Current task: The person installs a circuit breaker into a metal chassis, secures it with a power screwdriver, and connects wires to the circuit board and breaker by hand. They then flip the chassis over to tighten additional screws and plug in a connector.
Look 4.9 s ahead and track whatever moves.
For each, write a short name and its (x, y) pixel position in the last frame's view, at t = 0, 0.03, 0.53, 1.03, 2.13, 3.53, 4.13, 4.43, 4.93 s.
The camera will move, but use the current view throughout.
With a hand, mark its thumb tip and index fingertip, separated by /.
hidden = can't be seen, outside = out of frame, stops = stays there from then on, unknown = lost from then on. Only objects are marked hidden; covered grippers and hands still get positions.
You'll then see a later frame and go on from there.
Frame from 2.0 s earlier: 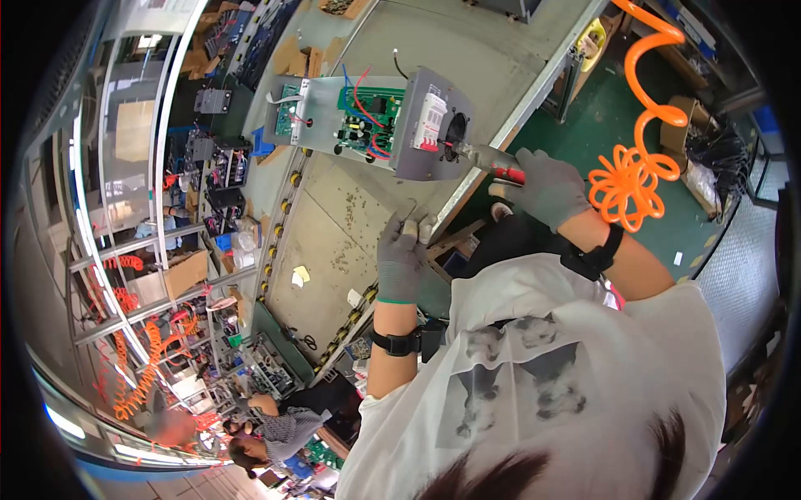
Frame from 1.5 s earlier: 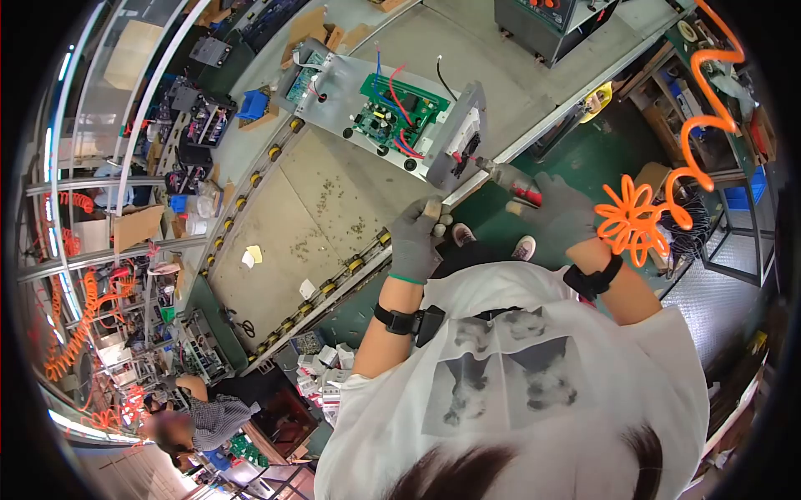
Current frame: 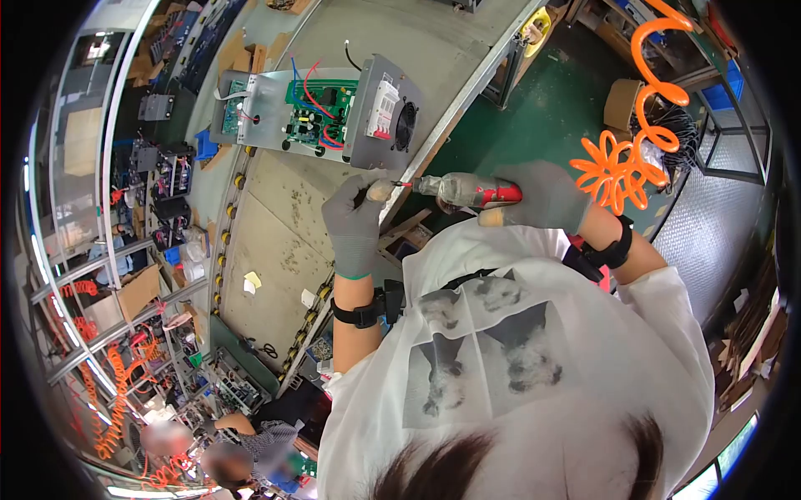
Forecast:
red and silver power screwdriver: (473, 191) (475, 190) (468, 183) (446, 149) (439, 140) (525, 160) (521, 163) stops
metal chassis with green circuit board and breaker: (319, 115) (319, 115) (319, 115) (319, 113) (321, 113) (329, 107) (336, 102) (352, 105) (336, 111)
left hand: (382, 177)/(383, 174) (382, 177)/(383, 174) (378, 158)/(374, 154) (373, 128)/(354, 127) (372, 130)/(353, 130) (412, 193)/(409, 183) (382, 83)/(376, 77) (335, 8)/(318, 9) (381, 85)/(384, 81)
right hand: (485, 219)/(507, 194) (486, 219)/(507, 194) (481, 212)/(500, 194) (451, 179)/(477, 169) (441, 165)/(477, 168) (533, 187)/(550, 175) (527, 190)/(546, 177) (532, 191)/(552, 179) (526, 191)/(548, 182)

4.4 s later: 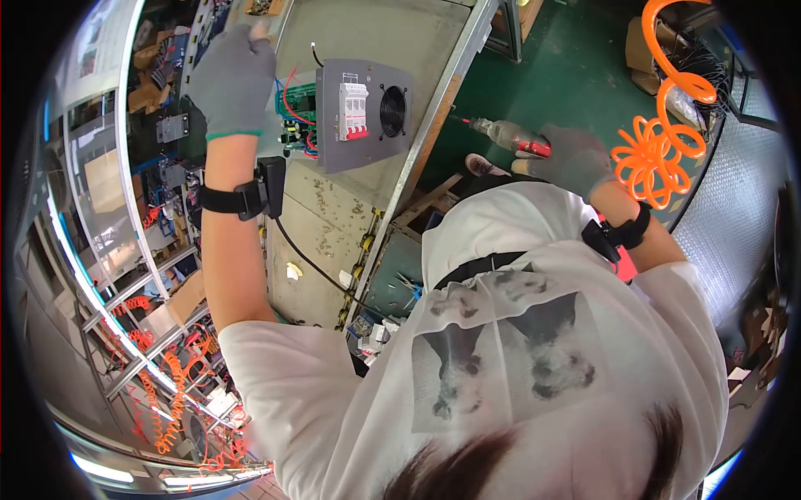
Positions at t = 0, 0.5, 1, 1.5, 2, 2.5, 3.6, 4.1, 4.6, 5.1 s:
red and silver power screwdriver: (516, 137) (508, 140) (524, 136) (519, 139) (520, 145) (526, 141) (522, 110) (529, 0) outside hidden
metal chassis with green circuit board and breaker: (313, 119) (308, 122) (332, 121) (311, 129) (306, 126) (294, 137) (284, 139) (292, 129) (307, 128) (307, 133)
left hand: (263, 36)/(252, 41) (346, 84)/(349, 78) (357, 87)/(362, 86) (340, 114)/(334, 105) (370, 128)/(367, 126) (411, 195)/(401, 202) (357, 176)/(336, 160) (358, 173)/(333, 153) (365, 174)/(350, 156) (323, 192)/(321, 172)
right hand: (523, 168)/(550, 149) (514, 170)/(545, 154) (525, 165)/(555, 152) (531, 170)/(554, 149) (527, 175)/(555, 153) (535, 167)/(558, 144) (534, 134)/(555, 109) (530, 11)/(547, 5) (517, 4)/outside (323, 55)/(330, 63)

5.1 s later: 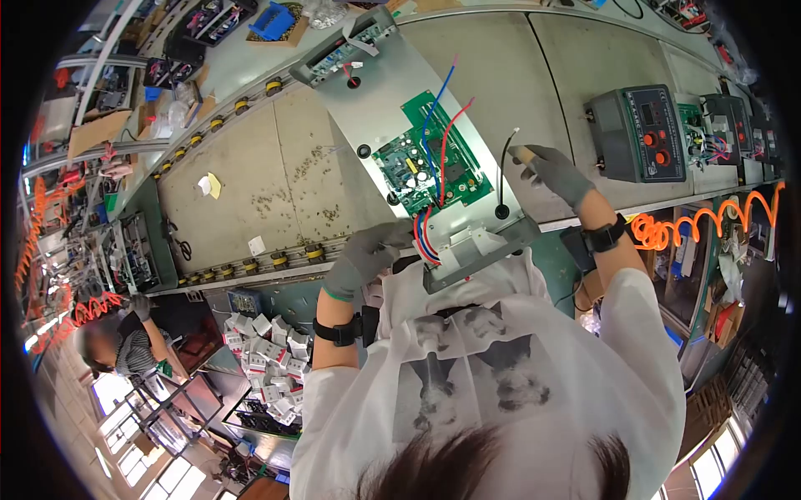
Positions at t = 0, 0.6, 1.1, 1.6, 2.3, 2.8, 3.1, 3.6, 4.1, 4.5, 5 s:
black wire with white connector: (503, 169) (450, 190) (472, 192) (483, 200) (496, 189) stops
white wire with connector: hidden hidden hidden (388, 188) (384, 178) (397, 167) (400, 172) (410, 177) (393, 174) (375, 139) (380, 138)
left hand: (399, 255)/(407, 227) (434, 191)/(437, 177) (400, 191)/(391, 170) (393, 204)/(362, 167) (392, 204)/(356, 165) (386, 218)/(391, 204) (401, 211)/(401, 203) (391, 186)/(390, 183) (396, 198)/(399, 189) (371, 160)/(365, 145) (388, 144)/(386, 137)
right hand: (528, 159)/(514, 157) (455, 202)/(451, 203) (468, 186)/(477, 182) (475, 189)/(482, 186) (437, 146)/(453, 135) (383, 138)/(390, 127) (374, 137)/(381, 133) (375, 127)/(378, 124) (371, 121)/(361, 116) (383, 124)/(384, 114) (386, 135)/(377, 129)

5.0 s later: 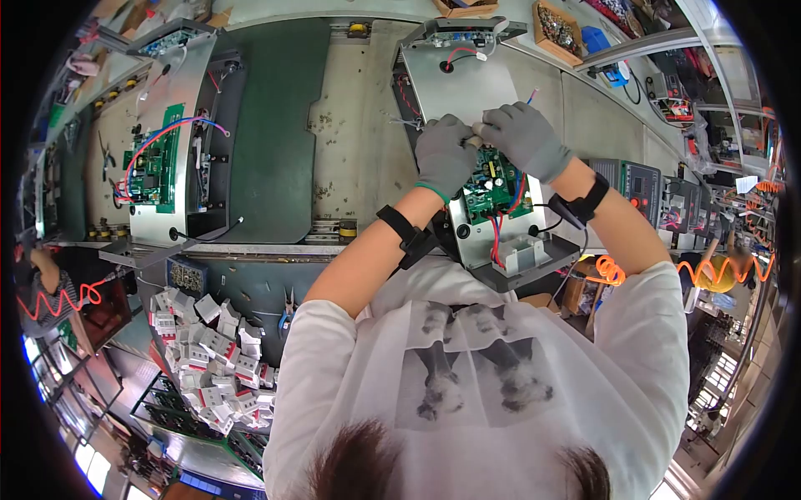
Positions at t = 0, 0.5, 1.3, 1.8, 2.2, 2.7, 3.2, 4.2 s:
left hand: (475, 142)/(472, 135) (473, 151)/(459, 119) (472, 145)/(471, 129) (477, 132)/(478, 123) (480, 138)/(485, 133) stops
right hand: (494, 136)/(486, 126) (489, 134)/(489, 128) (489, 140)/(483, 130) (545, 174)/(545, 150) (557, 233)/(561, 217) (551, 231)/(557, 221) stops

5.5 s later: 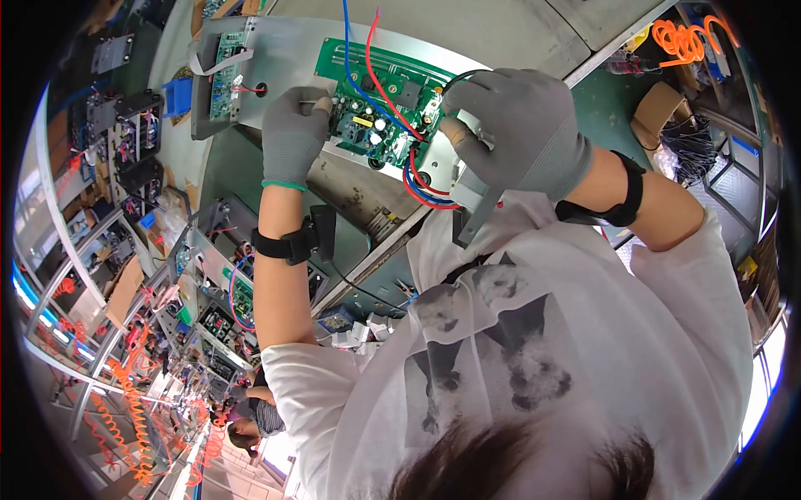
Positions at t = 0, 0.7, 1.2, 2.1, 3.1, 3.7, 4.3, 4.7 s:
white wire with connector: hidden hidden hidden hidden (319, 103) (347, 150) (367, 123) (371, 126)
left hand: (324, 102)/(320, 98) (327, 105)/(319, 106) (328, 109)/(326, 99) (326, 105)/(322, 102) (316, 107)/(312, 96) (303, 155)/(280, 150) (397, 145)/(396, 133) (393, 150)/(389, 139)
right hand: (458, 123)/(463, 109) (457, 122)/(467, 111) (460, 120)/(465, 110) (456, 121)/(465, 106) (423, 128)/(423, 99) (316, 94)/(310, 95) (311, 110)/(309, 111) (317, 104)/(311, 111)

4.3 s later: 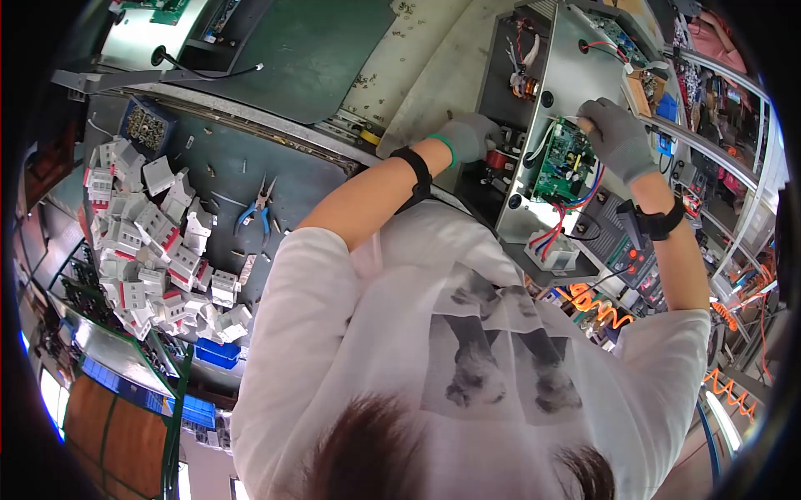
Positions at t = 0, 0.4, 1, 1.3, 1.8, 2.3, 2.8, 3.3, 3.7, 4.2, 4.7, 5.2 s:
white wire with connector: (543, 141) (542, 146) (540, 146) (543, 146) (544, 145) (548, 137) (589, 134) (579, 130) hidden hidden hidden hidden
left hand: (490, 146)/(495, 141) (491, 146)/(493, 137) (492, 157)/(493, 148) (503, 137)/(492, 128) (493, 160)/(503, 143) (508, 153)/(508, 142) (586, 136)/(585, 127) (585, 126)/(586, 116) (582, 129)/(585, 119) (577, 119)/(583, 114) (578, 121)/(582, 111) (585, 126)/(588, 114)
right hand: (592, 123)/(588, 117) (587, 122)/(581, 112) (582, 119)/(579, 112) (587, 121)/(576, 112) (593, 131)/(592, 126) (592, 124)/(590, 119) (601, 139)/(600, 129) (609, 238)/(617, 227) (609, 242)/(619, 235) (605, 238)/(609, 232) (602, 238)/(606, 232) (596, 234)/(603, 222)

